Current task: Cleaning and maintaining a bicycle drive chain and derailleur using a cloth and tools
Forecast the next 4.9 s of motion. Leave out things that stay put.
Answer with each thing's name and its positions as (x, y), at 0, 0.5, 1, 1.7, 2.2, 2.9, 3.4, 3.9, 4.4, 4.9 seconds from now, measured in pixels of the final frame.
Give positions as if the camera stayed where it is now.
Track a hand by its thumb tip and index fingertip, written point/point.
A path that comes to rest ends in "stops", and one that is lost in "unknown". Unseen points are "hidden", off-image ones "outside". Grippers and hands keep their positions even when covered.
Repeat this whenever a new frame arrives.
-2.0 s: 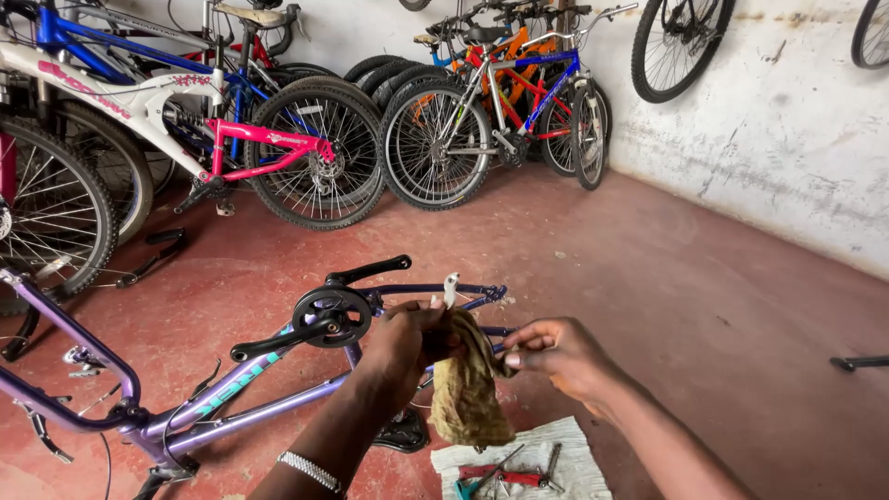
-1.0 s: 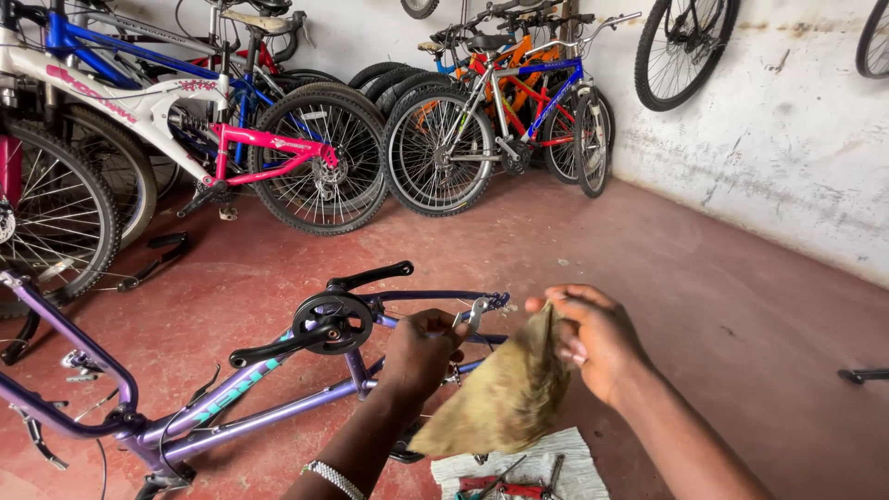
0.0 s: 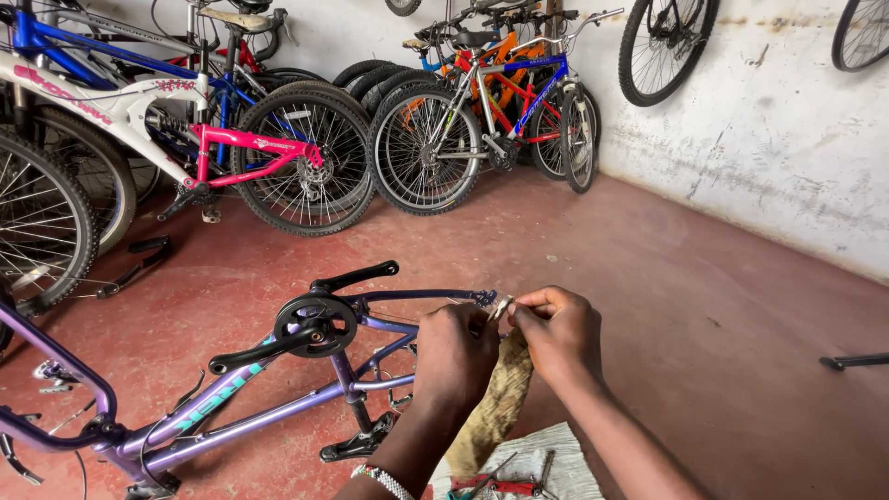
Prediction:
dirty tan cloth rag: (495, 400) (523, 415) (491, 405) (498, 410) (487, 421) (490, 418) (492, 420) (471, 423) (463, 404) (452, 410)
small silver derailleur hanger: (499, 308) (497, 313) (498, 314) (496, 313) (491, 316) (500, 313) (493, 322) (487, 321) (471, 303) (476, 313)
left hand: (491, 331)/(491, 336) (490, 335)/(485, 342) (493, 332)/(485, 342) (482, 337)/(480, 344) (482, 340)/(481, 337) (506, 329)/(492, 322) (491, 325)/(491, 319) (481, 313)/(466, 322) (457, 302)/(472, 314) (468, 291)/(469, 311)
right hand: (514, 314)/(514, 307) (512, 314)/(509, 307) (517, 315)/(515, 307) (513, 316)/(513, 308) (495, 310)/(510, 318) (514, 310)/(514, 333) (494, 315)/(491, 327) (492, 315)/(481, 319) (471, 316)/(473, 332) (490, 310)/(481, 325)

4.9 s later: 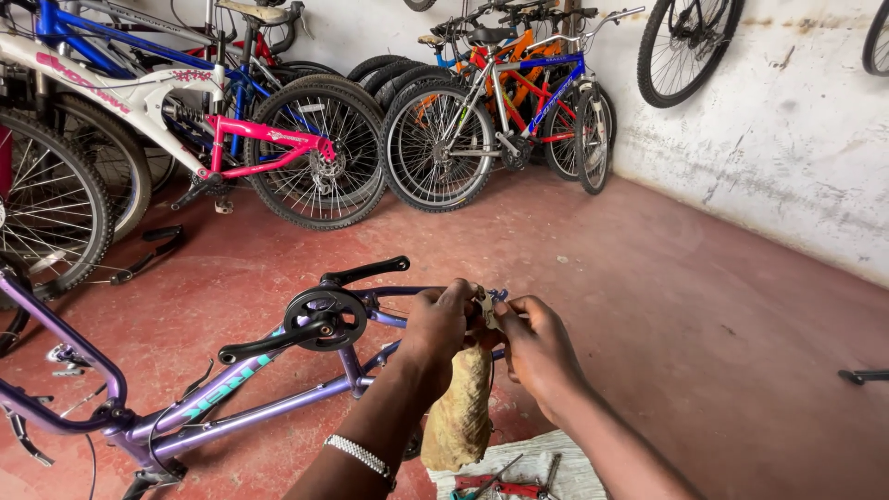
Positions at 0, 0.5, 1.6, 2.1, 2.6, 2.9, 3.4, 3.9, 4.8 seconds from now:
dirty tan cloth rag: (460, 403) (489, 394) (464, 396) (504, 378) (469, 371) (473, 369) (499, 369) (498, 375) (489, 384)
small silver derailleur hanger: (488, 307) (517, 314) (493, 304) (510, 300) (503, 310) (493, 311) (510, 303) (514, 301) (491, 305)
left hand: (480, 284)/(481, 304) (515, 311)/(529, 341) (480, 308)/(480, 321) (498, 316)/(498, 333) (486, 301)/(489, 303) (465, 294)/(480, 301) (477, 301)/(478, 292) (493, 309)/(494, 317) (491, 318)/(470, 316)
right hand: (501, 305)/(492, 319) (523, 323)/(511, 338) (505, 319)/(496, 333) (521, 321)/(513, 328) (490, 320)/(482, 328) (483, 328)/(471, 333) (521, 301)/(503, 318) (519, 308)/(509, 324) (502, 331)/(496, 326)

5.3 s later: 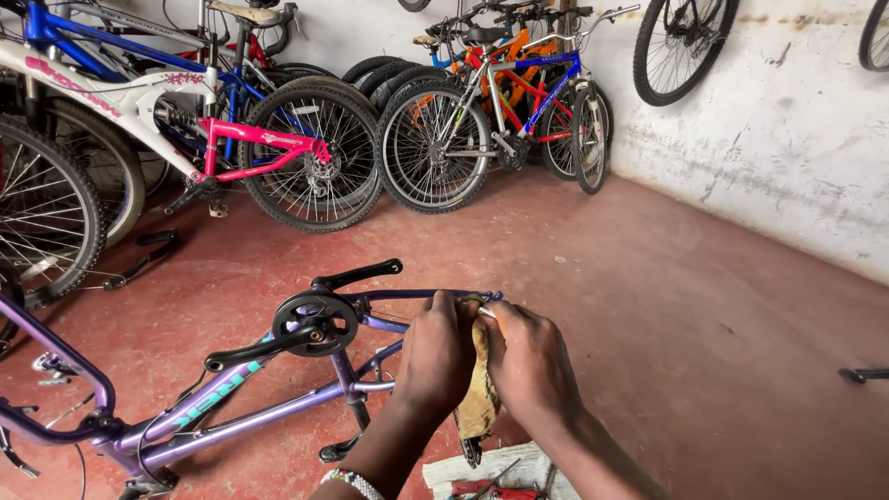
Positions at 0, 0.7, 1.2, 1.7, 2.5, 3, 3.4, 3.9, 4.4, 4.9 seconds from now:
dirty tan cloth rag: (478, 386) (474, 377) (472, 376) (473, 384) (487, 383) (450, 373) (468, 409) (478, 391) (462, 421) (474, 421)
small silver derailleur hanger: (485, 310) (495, 297) (488, 301) (490, 310) (483, 319) (478, 319) (468, 336) (462, 322) (445, 343) (464, 340)
left hand: (472, 308)/(456, 323) (473, 301)/(462, 299) (457, 299)/(459, 324) (459, 316)/(445, 304) (454, 348)/(446, 350) (464, 310)/(466, 320) (454, 341)/(462, 304) (462, 334)/(462, 331) (451, 341)/(467, 332) (458, 333)/(460, 331)
right hand: (492, 332)/(484, 318) (502, 314)/(498, 303) (487, 309)/(480, 309) (485, 320)/(479, 332) (494, 334)/(471, 331) (476, 324)/(473, 359) (467, 350)/(478, 372) (468, 331)/(471, 323) (452, 377)/(438, 377) (471, 333)/(474, 352)

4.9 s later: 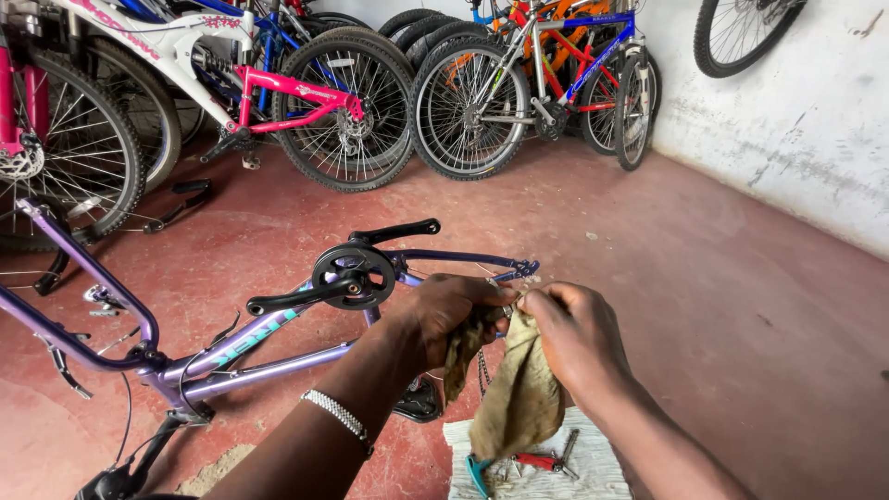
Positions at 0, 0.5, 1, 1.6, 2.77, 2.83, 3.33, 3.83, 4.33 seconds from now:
dirty tan cloth rag: (517, 386) (514, 373) (542, 393) (658, 333) (551, 387) (550, 385) (547, 351) (528, 376) (580, 365)
small silver derailleur hanger: (510, 304) hidden hidden (530, 318) (542, 314) (538, 311) hidden hidden hidden
purple Trek bicycle frame: (333, 297) (333, 297) (333, 297) (333, 297) (333, 297) (333, 297) (338, 312) (322, 308) (398, 304)
left hand: (504, 296)/(505, 295) (520, 291)/(514, 320) (562, 300)/(551, 325) (508, 271)/(520, 315) (530, 294)/(543, 309) (523, 291)/(537, 304) (272, 350)/(260, 355) (247, 300)/(259, 324) (320, 298)/(326, 309)
right hand: (519, 297)/(520, 318) (545, 284)/(536, 308) (554, 301)/(550, 324) (679, 288)/(675, 297) (560, 294)/(550, 312) (570, 281)/(554, 302) (534, 320)/(529, 294) (515, 336)/(511, 312) (573, 325)/(576, 318)

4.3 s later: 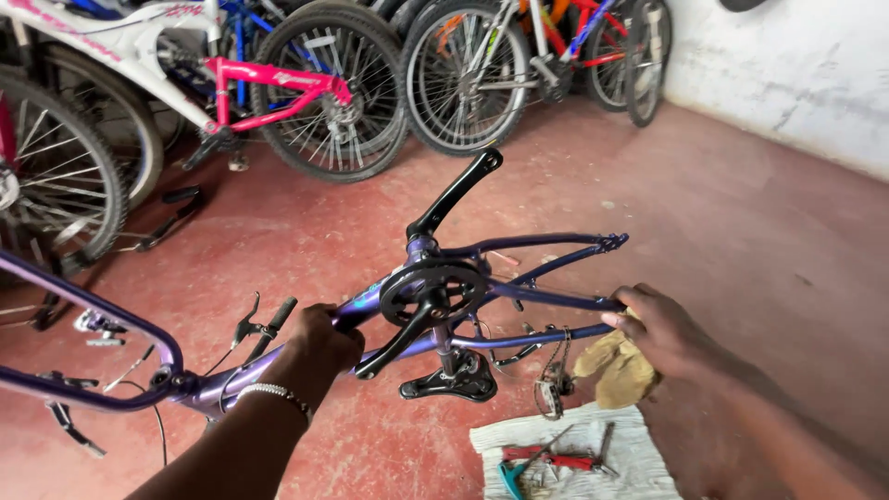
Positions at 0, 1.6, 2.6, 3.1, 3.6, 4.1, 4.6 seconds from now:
dirty tan cloth rag: (620, 367) (799, 459) (587, 401) (575, 384) (548, 348) (544, 379) (542, 349)
small silver derailleur hanger: hidden hidden (573, 287) (562, 303) (529, 315) (534, 281) (534, 269)
purple Trek bicycle frame: (411, 312) (569, 318) (491, 298) stops
left hand: (326, 311)/(334, 322) (515, 289)/(514, 294) (552, 284)/(547, 265) (560, 319)/(560, 285) (515, 326)/(526, 306) (543, 315)/(546, 299) (528, 275)/(548, 285)
right hand: (608, 323)/(610, 314) (785, 391)/(796, 357) (589, 275)/(589, 326) (574, 297)/(573, 329) (566, 295)/(558, 292) (558, 266)/(561, 280) (559, 263)/(548, 280)

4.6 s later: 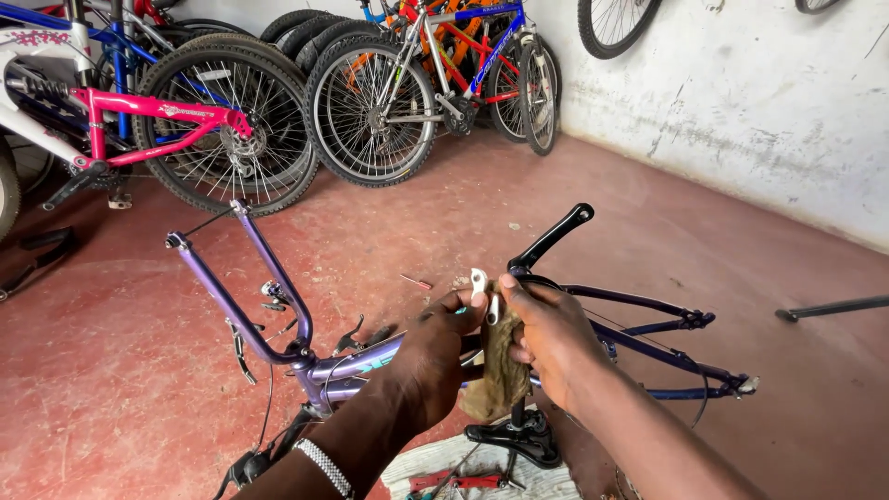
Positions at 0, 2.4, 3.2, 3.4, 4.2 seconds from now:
dirty tan cloth rag: (497, 368) (409, 338) outside outside outside
small silver derailleur hanger: (483, 292) (389, 268) (591, 428) (574, 390) (587, 455)
purple Trek bicycle frame: (479, 336) (470, 336) (469, 376) stops
left hand: (478, 298)/(497, 306) (413, 278)/(402, 294) (598, 465)/(598, 463) (587, 415)/(574, 412) (575, 493)/(566, 478)
right hand: (505, 285)/(496, 302) (647, 325)/(645, 334) (647, 430)/(620, 404) (619, 395)/(600, 380) (604, 461)/(586, 463)

